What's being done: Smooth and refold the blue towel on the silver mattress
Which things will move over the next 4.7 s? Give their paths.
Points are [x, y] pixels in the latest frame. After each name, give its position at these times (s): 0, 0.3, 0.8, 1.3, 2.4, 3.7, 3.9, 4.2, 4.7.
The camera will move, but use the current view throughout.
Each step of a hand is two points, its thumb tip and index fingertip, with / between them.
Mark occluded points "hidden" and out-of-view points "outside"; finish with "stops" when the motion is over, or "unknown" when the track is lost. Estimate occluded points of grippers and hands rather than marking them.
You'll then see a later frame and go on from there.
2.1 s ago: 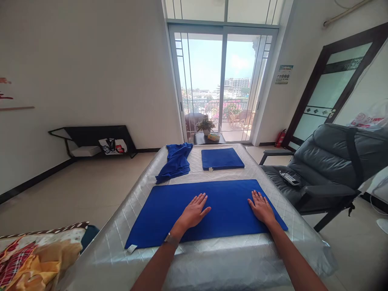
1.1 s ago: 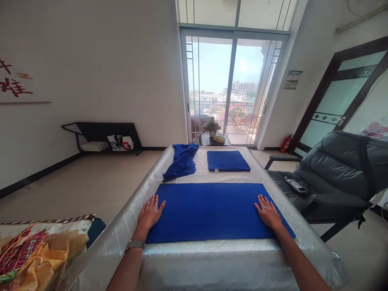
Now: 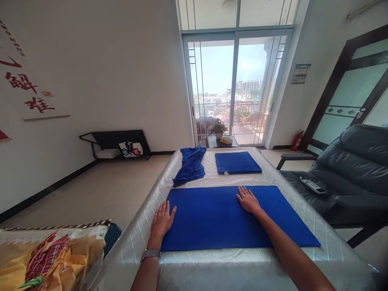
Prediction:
left hand: [175, 208]/[168, 202] [175, 208]/[167, 202] [198, 199]/[189, 193] [211, 194]/[206, 187] [180, 192]/[174, 187] [180, 192]/[173, 187] [190, 193]/[188, 186] [227, 194]/[224, 186] [194, 193]/[191, 187]
right hand: [237, 195]/[238, 188] [263, 192]/[266, 186] [264, 192]/[268, 186] [264, 192]/[268, 186] [260, 190]/[260, 184] [267, 192]/[270, 185] [267, 192]/[270, 185] unknown

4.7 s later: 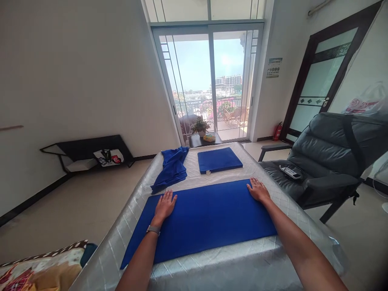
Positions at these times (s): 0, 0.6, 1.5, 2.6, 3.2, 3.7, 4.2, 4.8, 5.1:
left hand: [176, 197]/[173, 191] [161, 199]/[155, 194] [160, 199]/[155, 194] [208, 192]/[207, 186] [202, 194]/[197, 187] [168, 199]/[163, 193] [156, 200]/[151, 195] [211, 206]/[207, 197] [208, 208]/[202, 199]

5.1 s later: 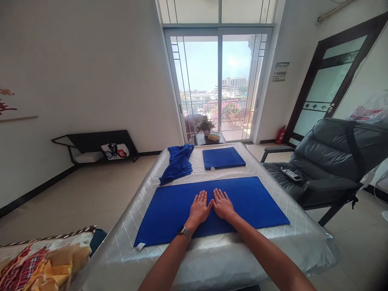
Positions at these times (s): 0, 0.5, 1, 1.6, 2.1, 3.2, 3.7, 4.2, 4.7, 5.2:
left hand: [212, 201]/[206, 193] [168, 210]/[161, 202] [165, 212]/[155, 205] [206, 220]/[201, 206] unknown
right hand: [213, 200]/[214, 191] [250, 195]/[253, 187] [259, 195]/[258, 187] [215, 217]/[216, 204] [262, 206]/[265, 196] [259, 177]/[258, 175] [259, 176]/[259, 176] [253, 177]/[255, 174] [257, 176]/[257, 175] [257, 178]/[256, 176]

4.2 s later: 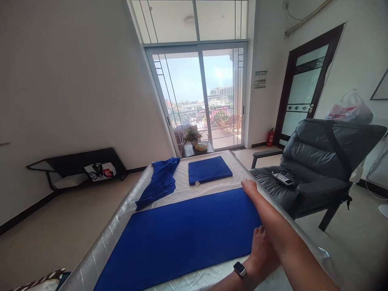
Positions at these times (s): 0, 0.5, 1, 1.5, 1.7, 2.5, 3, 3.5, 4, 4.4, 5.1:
blue towel: [189, 234] [189, 235] [191, 235] [182, 237] [180, 236] [169, 237] [168, 240] [170, 239] [165, 240] [163, 234] [174, 244]

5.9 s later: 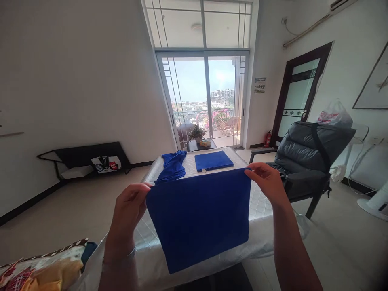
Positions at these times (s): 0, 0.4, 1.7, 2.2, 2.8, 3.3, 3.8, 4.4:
blue towel: [202, 219] [206, 215] [201, 208] [222, 204] [233, 177] [203, 192] stops
left hand: [148, 186]/[148, 191] [153, 189]/[157, 196] [150, 199]/[147, 193] [178, 211]/[182, 204] [212, 201]/[217, 193] [178, 211]/[182, 211] [178, 215]/[179, 217] [177, 214]/[177, 214]
right hand: [246, 171]/[245, 169] [241, 172]/[241, 170] [248, 179]/[248, 174] [252, 169]/[254, 165] [247, 145]/[248, 143] [182, 175]/[178, 175] [231, 203]/[227, 204] [233, 205]/[230, 206]

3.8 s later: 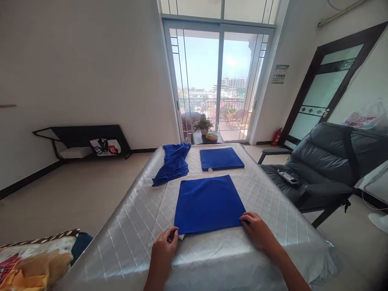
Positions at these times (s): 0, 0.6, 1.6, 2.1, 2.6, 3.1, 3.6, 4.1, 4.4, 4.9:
blue towel: [209, 203] [209, 201] [209, 247] [205, 175] [206, 201] stops
left hand: [178, 231]/[179, 230] [177, 232]/[177, 228] [141, 211]/[138, 203] [157, 170]/[155, 165] [175, 226]/[175, 227] [172, 227]/[173, 226] [170, 229]/[173, 227] [172, 230]/[174, 228] [170, 232]/[174, 228] [170, 233]/[174, 229]
right hand: [244, 221]/[239, 221] [247, 224]/[243, 224] [275, 210]/[268, 200] [254, 165]/[249, 161] [244, 220]/[239, 220] [244, 222]/[239, 223] [244, 223]/[238, 223] [244, 223]/[238, 223] [246, 224]/[238, 224] [246, 226]/[238, 225]

